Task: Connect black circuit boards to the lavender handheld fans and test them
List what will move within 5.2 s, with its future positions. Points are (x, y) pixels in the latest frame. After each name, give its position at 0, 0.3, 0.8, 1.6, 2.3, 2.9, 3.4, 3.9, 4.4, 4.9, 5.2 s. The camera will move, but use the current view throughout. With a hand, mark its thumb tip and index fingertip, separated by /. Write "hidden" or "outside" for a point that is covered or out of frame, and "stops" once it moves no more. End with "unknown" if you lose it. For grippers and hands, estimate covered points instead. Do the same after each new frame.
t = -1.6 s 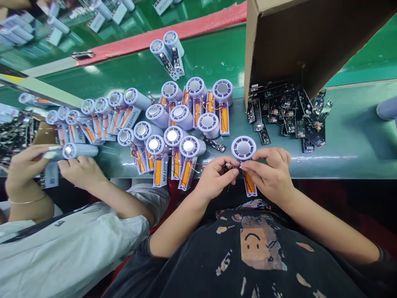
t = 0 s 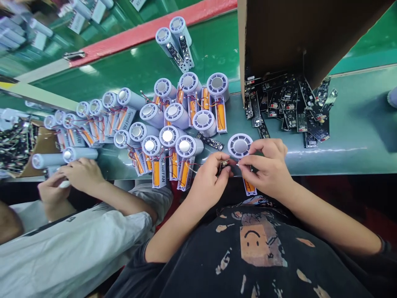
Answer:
narrow black circuit board: (223, 166) (224, 167) (227, 167) (228, 164) (227, 170) (226, 165) (227, 170) (230, 168) stops
left hand: (227, 168)/(232, 159) (227, 166)/(235, 159) (227, 165)/(235, 160) (228, 165)/(237, 157) (232, 168)/(245, 161) (228, 167)/(235, 164) (242, 171)/(237, 169) (239, 165)/(238, 169) (237, 169)/(232, 161) (237, 168)/(235, 162) (241, 170)/(239, 171)
right hand: (241, 161)/(240, 167) (237, 160)/(239, 167) (235, 161)/(239, 169) (235, 158)/(237, 166) (260, 157)/(256, 159) (256, 155)/(248, 154) (242, 166)/(239, 171) (243, 166)/(240, 166) (245, 164)/(243, 167) (243, 164)/(242, 170) (244, 167)/(240, 172)

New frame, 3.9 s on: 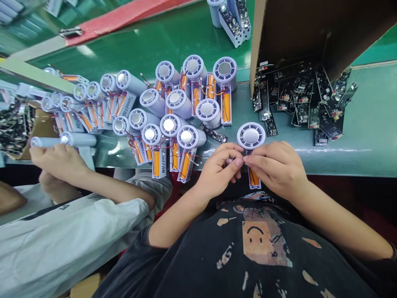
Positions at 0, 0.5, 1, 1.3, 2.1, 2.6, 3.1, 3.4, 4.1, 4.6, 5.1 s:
left hand: (245, 160)/(242, 164) (242, 164)/(237, 155) (242, 163)/(239, 156) (246, 166)/(244, 166) (244, 163)/(240, 152) (248, 164)/(244, 167) (243, 165)/(238, 155) (245, 163)/(241, 157) (246, 168)/(248, 160) (241, 160)/(245, 158) (247, 165)/(248, 165)
right hand: (248, 161)/(245, 161) (250, 159)/(248, 162) (248, 159)/(247, 165) (249, 163)/(245, 168) (251, 159)/(250, 163) (250, 162)/(247, 165) (251, 157)/(251, 164) (248, 157)/(251, 165) (249, 157)/(250, 164) (257, 163)/(252, 163) (254, 162)/(243, 162)

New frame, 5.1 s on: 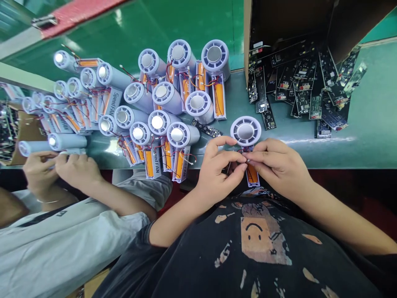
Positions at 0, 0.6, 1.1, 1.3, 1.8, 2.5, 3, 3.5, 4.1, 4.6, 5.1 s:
narrow black circuit board: (232, 166) (232, 166) (238, 156) (239, 158) (235, 166) (232, 179) (266, 182) (269, 186) (262, 182) (269, 177) (266, 172)
left hand: (243, 163)/(244, 163) (242, 161)/(242, 163) (242, 160)/(237, 155) (243, 161)/(241, 156) (241, 164)/(245, 162) (234, 179)/(246, 155) (238, 171)/(249, 159) (249, 163)/(254, 164) (239, 157)/(247, 158) (245, 157)/(248, 151) (242, 161)/(247, 151)
right hand: (250, 159)/(239, 159) (248, 159)/(242, 162) (249, 153)/(249, 162) (249, 153)/(251, 164) (248, 158)/(252, 168) (246, 184)/(259, 178) (257, 183)/(254, 188) (259, 184)/(250, 185) (252, 173)/(249, 182) (259, 163)/(254, 172) (258, 165)/(253, 171)

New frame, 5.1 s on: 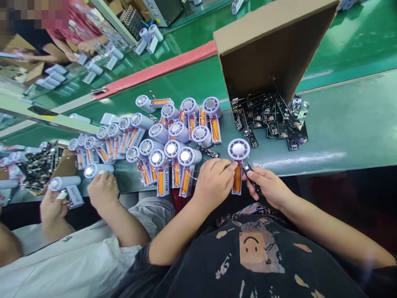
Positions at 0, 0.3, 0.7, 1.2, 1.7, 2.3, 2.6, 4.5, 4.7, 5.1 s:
lavender handheld fan with orange battery: (238, 163) (239, 163) (238, 163) (238, 163) (238, 164) (236, 169) (239, 172) (354, 108) stops
narrow black circuit board: (252, 178) (251, 179) (250, 180) (249, 178) (250, 177) (248, 171) (255, 175) (382, 127) stops
lavender handheld fan with orange battery: (187, 168) (187, 168) (187, 168) (187, 168) (187, 168) (187, 168) (187, 168) (190, 166) (196, 170) (221, 172)
left hand: (233, 171)/(237, 164) (233, 173)/(237, 164) (232, 169)/(236, 165) (234, 168)/(237, 165) (231, 157)/(250, 152) (235, 172)/(236, 153) (239, 175)/(232, 158) (195, 181)/(187, 177) (202, 181)/(193, 187) (211, 179)/(215, 168)
right hand: (244, 171)/(244, 179) (243, 172)/(244, 179) (242, 172)/(243, 179) (240, 172)/(243, 180) (243, 171)/(243, 180) (253, 173)/(251, 170) (254, 178)/(250, 172) (299, 138)/(333, 108) (273, 148)/(286, 125) (235, 178)/(227, 167)

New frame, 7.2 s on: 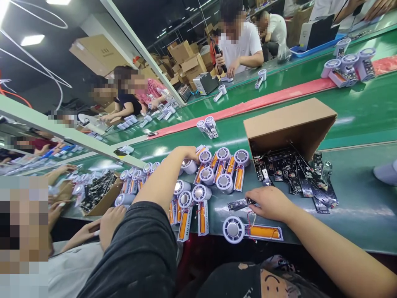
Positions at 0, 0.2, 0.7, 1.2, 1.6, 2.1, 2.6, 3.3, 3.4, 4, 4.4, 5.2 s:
lavender handheld fan with orange battery: (248, 231) (248, 231) (248, 231) (248, 231) (248, 231) (248, 231) (248, 231) (248, 231) (248, 231) (251, 229) (250, 227) (246, 215)
narrow black circuit board: (241, 204) (241, 203) (242, 203) (241, 205) (241, 205) (241, 204) (240, 204) (240, 205) (240, 205) (242, 201) (243, 204) (260, 208)
lavender handheld fan with plain casing: (194, 159) (192, 160) (174, 147) (187, 154) (185, 154) (188, 166) (193, 164) stops
left hand: (200, 160)/(197, 159) (198, 163)/(196, 160) (184, 147)/(187, 143) (197, 153)/(184, 147) (192, 155)/(188, 139) (190, 167)/(196, 171) (183, 163)/(194, 160) (200, 149)/(197, 144) (199, 145)/(195, 135) (241, 236)/(245, 218) (239, 231)/(244, 214) (237, 220)/(237, 200)
right hand: (251, 205)/(248, 200) (251, 205)/(247, 200) (251, 205)/(247, 200) (251, 205)/(248, 200) (251, 206)/(248, 200) (250, 206)/(248, 201) (250, 205)/(247, 201) (250, 206)/(248, 202) (250, 206)/(247, 201) (252, 203)/(246, 194) (265, 240)/(258, 226) (269, 220)/(275, 220)

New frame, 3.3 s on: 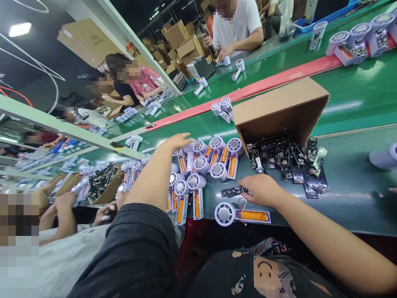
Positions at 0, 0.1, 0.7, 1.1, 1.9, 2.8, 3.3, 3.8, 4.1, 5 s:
lavender handheld fan with orange battery: (238, 215) (238, 215) (242, 213) (241, 211) (237, 200) (231, 197) stops
narrow black circuit board: (233, 191) (233, 191) (235, 188) (234, 190) (247, 194) (216, 221) (223, 209) (223, 211) (217, 210) (218, 214)
left hand: (194, 138)/(192, 133) (192, 134)/(188, 125) (233, 219)/(236, 203) (230, 215)/(235, 200) (229, 205)/(229, 187) (230, 226)/(231, 222) (235, 210)/(236, 207) (232, 208)/(235, 209) (231, 208)/(231, 211) (222, 216)/(227, 203)
right hand: (243, 193)/(241, 188) (243, 193)/(240, 188) (244, 190)/(240, 181) (255, 222)/(249, 210) (256, 205)/(263, 204) (245, 198)/(237, 199) (240, 212)/(234, 212) (241, 209)/(239, 208) (233, 208)/(228, 206) (230, 205)/(233, 212)

